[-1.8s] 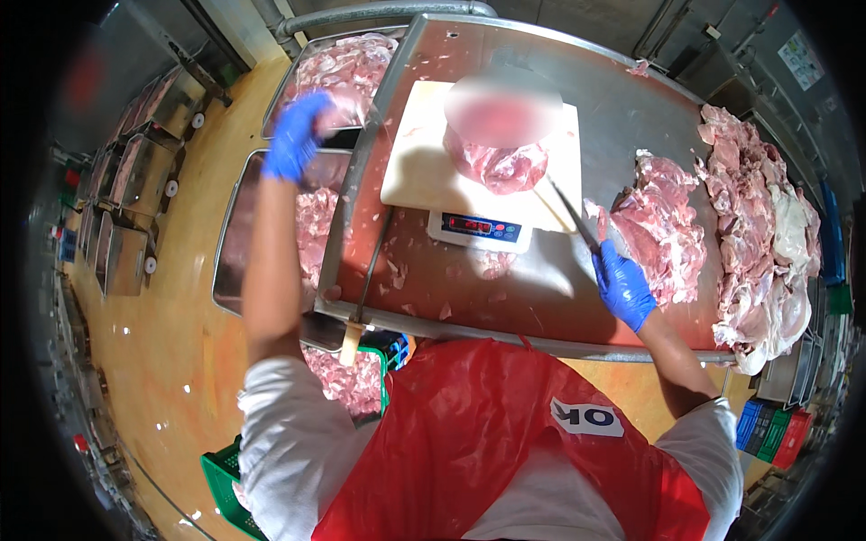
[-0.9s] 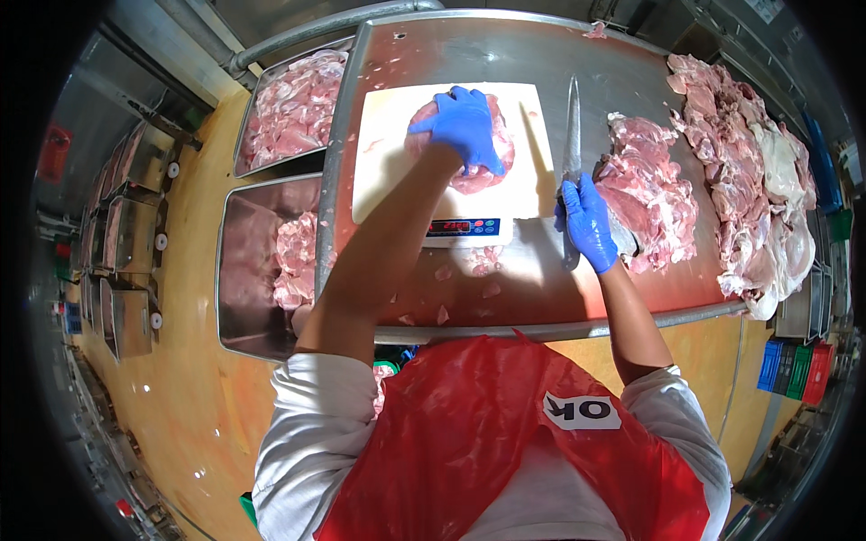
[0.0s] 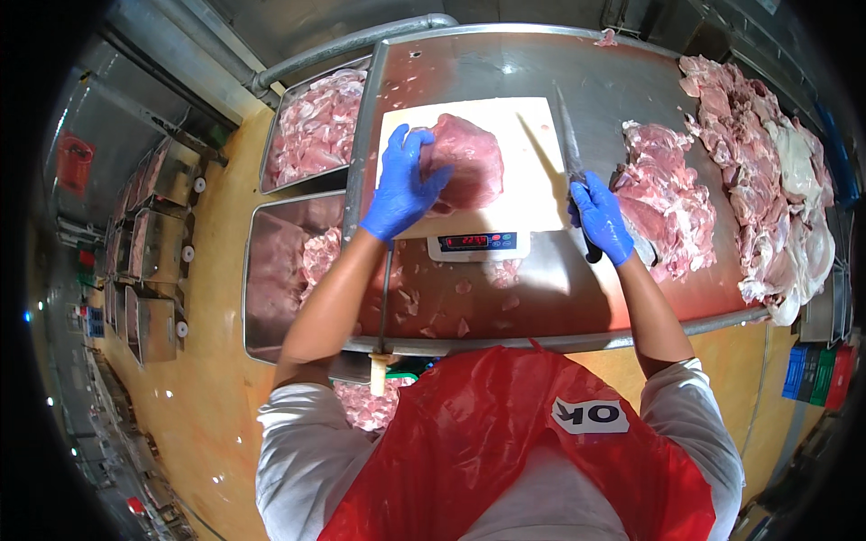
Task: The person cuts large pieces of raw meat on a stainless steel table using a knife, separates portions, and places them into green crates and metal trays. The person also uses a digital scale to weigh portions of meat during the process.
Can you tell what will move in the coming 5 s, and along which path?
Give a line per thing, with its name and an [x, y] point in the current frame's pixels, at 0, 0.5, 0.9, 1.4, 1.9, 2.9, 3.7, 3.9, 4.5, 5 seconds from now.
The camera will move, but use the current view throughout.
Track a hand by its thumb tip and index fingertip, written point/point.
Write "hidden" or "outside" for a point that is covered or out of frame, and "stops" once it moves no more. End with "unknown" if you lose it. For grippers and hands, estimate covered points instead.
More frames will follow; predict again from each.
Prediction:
long knife with black handle: [575, 169] [520, 122] [539, 179] [496, 145] [510, 205] [525, 225] [482, 257] [483, 179] [403, 264] [584, 221]
round lean cut of meat: [460, 162] [460, 160] [470, 159] [459, 160] [463, 158] [461, 152] [448, 154] [442, 149] [459, 160] [459, 160]
thin lean slice of meat: hidden hidden hidden hidden hidden hidden hidden hidden [514, 79] [503, 316]
left hand: [445, 171]/[436, 136] [438, 162]/[443, 123] [460, 138]/[477, 111] [452, 160]/[434, 129] [454, 177]/[426, 144] [471, 157]/[455, 130] [479, 127]/[473, 124] [492, 100]/[485, 99] [516, 89]/[512, 91] [496, 321]/[500, 309]
right hand: [574, 186]/[571, 190] [518, 135]/[511, 137] [534, 175]/[534, 186] [489, 143]/[490, 160] [507, 201]/[512, 213] [530, 236]/[528, 241] [465, 193]/[458, 195] [461, 166]/[455, 156] [431, 258]/[427, 254] [577, 234]/[574, 245]

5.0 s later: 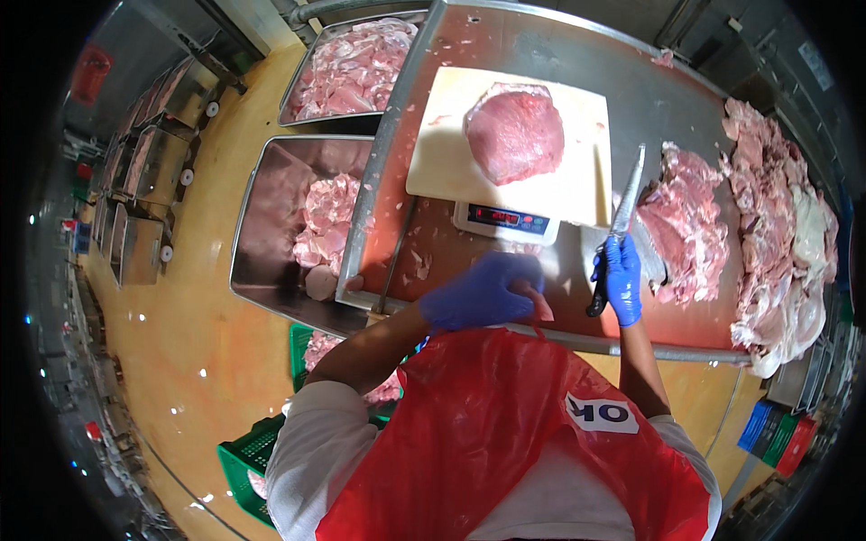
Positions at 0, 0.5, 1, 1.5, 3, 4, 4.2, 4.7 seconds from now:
long knife with black handle: [620, 227] [640, 237] [589, 185] [570, 202] [707, 364] [719, 334] [713, 338] [719, 374]
round lean cut of meat: [514, 134] [514, 134] [514, 134] [509, 190] hidden hidden hidden hidden
large fatty slab of meat: [682, 225] [682, 225] [682, 225] [682, 225] [682, 225] [668, 253] [668, 247] [670, 220]
thin lean slice of meat: [536, 302] [379, 59] hidden hidden hidden hidden hidden hidden
left hand: [528, 305]/[533, 294] [354, 33]/[344, 30] [501, 110]/[496, 79] [501, 188]/[482, 142] [678, 296]/[691, 286] [653, 290]/[666, 299] [640, 255]/[643, 261] [659, 307]/[669, 262]
right hand: [610, 238]/[604, 247] [633, 245]/[627, 250] [589, 185]/[573, 180] [575, 182]/[564, 177] [703, 370]/[695, 364] [717, 336]/[708, 334] [710, 340]/[702, 338] [717, 374]/[708, 372]

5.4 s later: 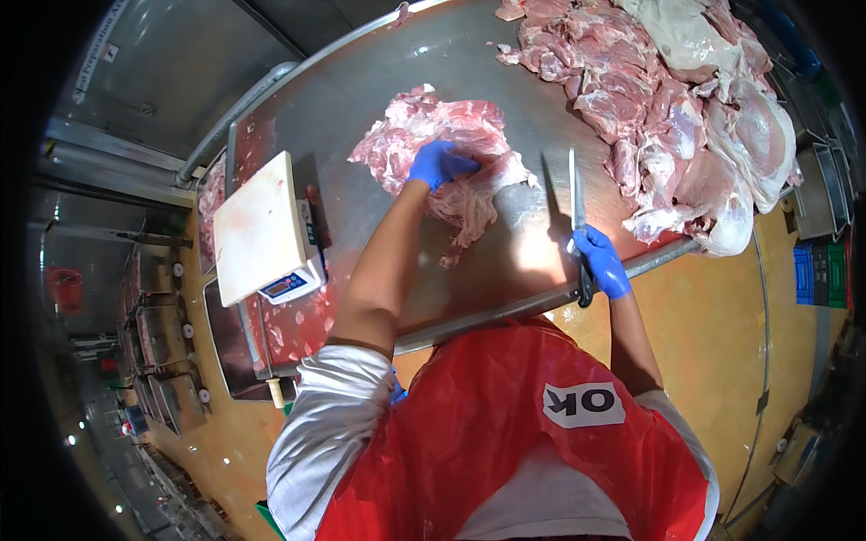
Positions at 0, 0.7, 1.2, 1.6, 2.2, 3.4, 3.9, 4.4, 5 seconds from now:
long knife with black handle: [579, 225] [519, 198] [510, 196] [438, 219] [469, 242] [470, 223] [453, 225] [515, 233] [468, 206]
large fatty slab of meat: [444, 156] [427, 180] [419, 165] [432, 166] [426, 172] [432, 174] [435, 167] [432, 178] [453, 160]
left hand: [478, 165]/[475, 158] [400, 235]/[388, 220] [421, 200]/[416, 189] [404, 227]/[409, 223] [405, 236]/[410, 233] [429, 252]/[416, 242] [439, 239]/[426, 231] [393, 248]/[386, 244] [430, 188]/[427, 191]
right hand: [578, 232]/[570, 237] [519, 211]/[517, 214] [508, 206]/[507, 214] [442, 234]/[445, 229] [480, 257]/[480, 246] [483, 234]/[485, 226] [472, 242]/[473, 236] [529, 252]/[532, 246] [476, 222]/[487, 222]

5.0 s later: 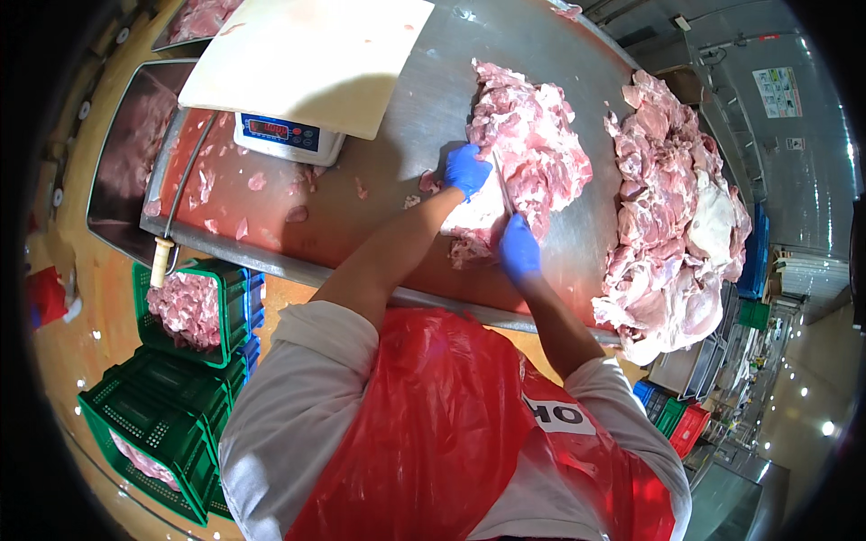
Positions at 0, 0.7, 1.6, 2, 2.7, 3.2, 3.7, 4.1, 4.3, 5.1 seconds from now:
long knife with black handle: [509, 203] [505, 209] [509, 214] [486, 227] [490, 209] [492, 219] [560, 246] [415, 214] [421, 223] [509, 217]
large fatty slab of meat: [521, 156] [519, 153] [512, 153] [502, 148] [482, 147] [482, 158] [488, 172] [493, 177] [494, 181] [505, 201]
left hand: [488, 161]/[478, 158] [475, 157]/[467, 158] [442, 175]/[437, 174] [440, 189]/[432, 188] [421, 169]/[411, 172] [392, 208]/[382, 209] [405, 260]/[390, 265] [401, 257]/[394, 264] [391, 252]/[383, 261] [380, 265]/[374, 276]
right hand: [510, 222]/[510, 226] [508, 239]/[513, 232] [523, 246]/[524, 231] [498, 247]/[502, 243] [505, 227]/[499, 208] [505, 227]/[501, 223] [569, 245]/[567, 242] [438, 243]/[432, 233] [450, 243]/[423, 233] [526, 226]/[523, 222]

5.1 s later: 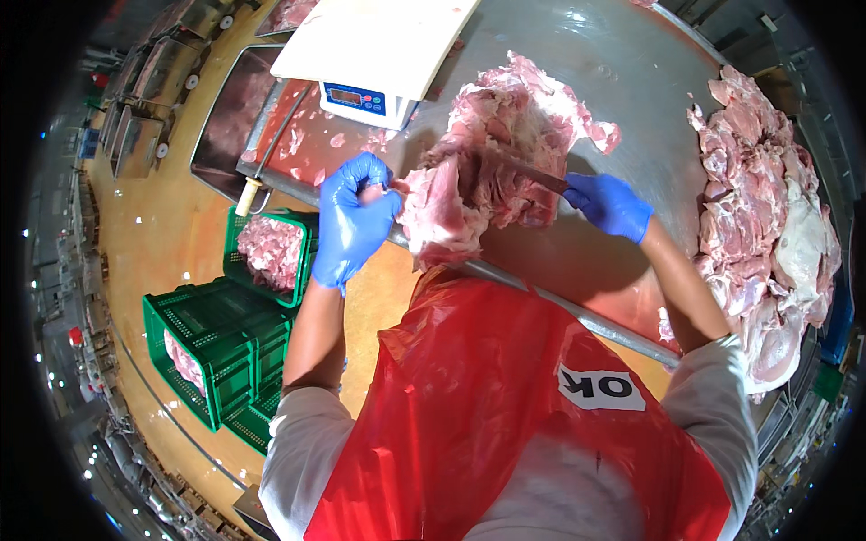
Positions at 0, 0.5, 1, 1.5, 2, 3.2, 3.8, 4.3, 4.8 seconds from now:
long knife with black handle: [555, 184] [588, 189] [603, 204] [515, 179] [510, 189] [517, 178] [613, 223] [609, 211] [633, 149]
large fatty slab of meat: [511, 142] [517, 143] [545, 131] stops
ragged fatty flap of meat: [436, 210] [429, 206] [433, 190] [408, 177] [401, 180] [394, 123] [230, 108] [164, 290] [121, 347]
left hand: [392, 192]/[379, 196] [448, 160]/[436, 147] [473, 162]/[490, 119] [461, 176]/[451, 168] [448, 189]/[450, 177] [307, 81]/[315, 87] [438, 38]/[468, 9] [215, 171]/[213, 123] [100, 387]/[97, 384]
right hand: [571, 195]/[570, 192] [588, 201]/[581, 202] [601, 216]/[594, 217] [537, 195]/[536, 189] [517, 195]/[521, 191] [527, 200]/[526, 195] [608, 226]/[603, 229] [619, 219]/[616, 227] [628, 146]/[625, 154]

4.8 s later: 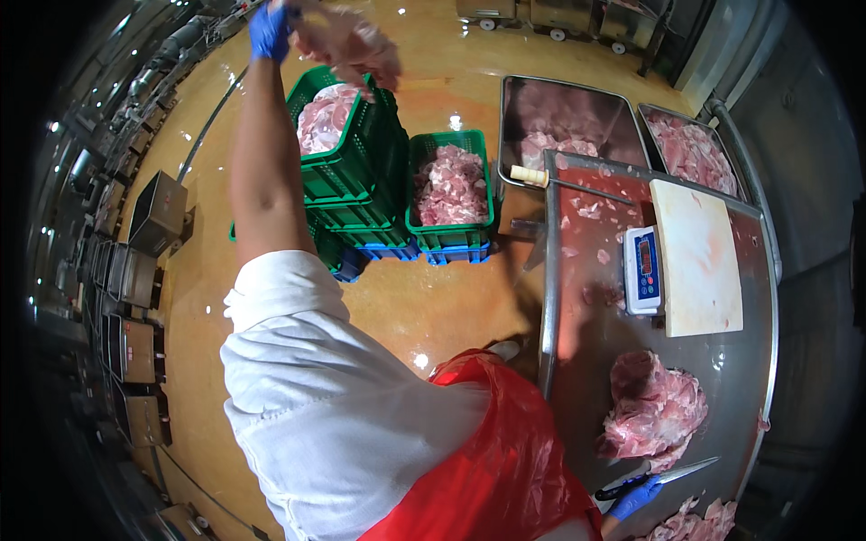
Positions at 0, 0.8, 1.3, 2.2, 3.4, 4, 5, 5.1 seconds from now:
long knife with black handle: [656, 480] [595, 533] [571, 526] [636, 439] [664, 433] [671, 410] [638, 444] [637, 446]
large fatty slab of meat: [652, 410] [652, 410] [655, 427] [659, 424] [657, 417] [655, 409] [651, 420] [650, 419]
left hand: [297, 15]/[299, 11] [613, 364]/[625, 339] [623, 416]/[656, 404] [659, 392]/[687, 374] [637, 422]/[675, 391] [635, 426]/[666, 396] [636, 423]/[658, 393] [637, 421]/[659, 393]
right hand: [657, 476]/[651, 477] [589, 530]/[583, 527] [571, 522]/[566, 519] [621, 441]/[622, 437] [652, 449]/[665, 442] [659, 429]/[661, 422] [625, 456]/[629, 448] [624, 453]/[628, 446]

